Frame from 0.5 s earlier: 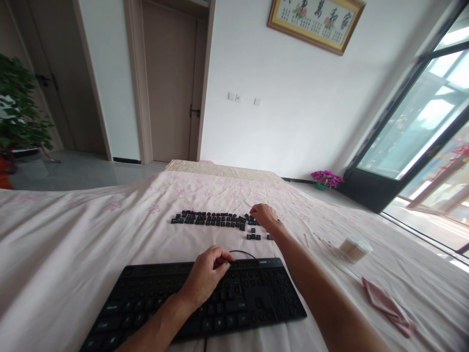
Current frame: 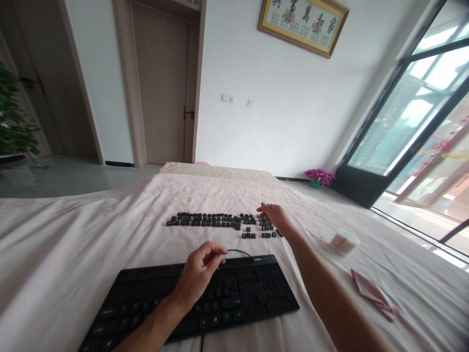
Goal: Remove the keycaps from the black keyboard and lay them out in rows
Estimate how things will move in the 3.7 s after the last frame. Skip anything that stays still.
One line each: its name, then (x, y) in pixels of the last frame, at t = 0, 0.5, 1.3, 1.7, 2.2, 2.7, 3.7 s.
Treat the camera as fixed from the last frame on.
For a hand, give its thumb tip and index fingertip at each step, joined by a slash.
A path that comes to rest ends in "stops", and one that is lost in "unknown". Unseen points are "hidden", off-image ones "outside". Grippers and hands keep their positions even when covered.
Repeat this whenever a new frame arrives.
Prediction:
small black keycap: (259, 213) (258, 214) (249, 216) (250, 216) (244, 215) (246, 216) (258, 216)
left hand: (222, 255)/(225, 254) (168, 236)/(170, 231) (154, 239)/(155, 237) (153, 240)/(155, 237) (154, 241)/(155, 238) (154, 242)/(155, 238) (150, 240)/(151, 236)
right hand: (262, 205)/(259, 212) (260, 214)/(259, 214) (250, 216)/(250, 216) (252, 216)/(251, 216) (246, 215)/(245, 215) (248, 215)/(247, 215) (262, 214)/(264, 222)

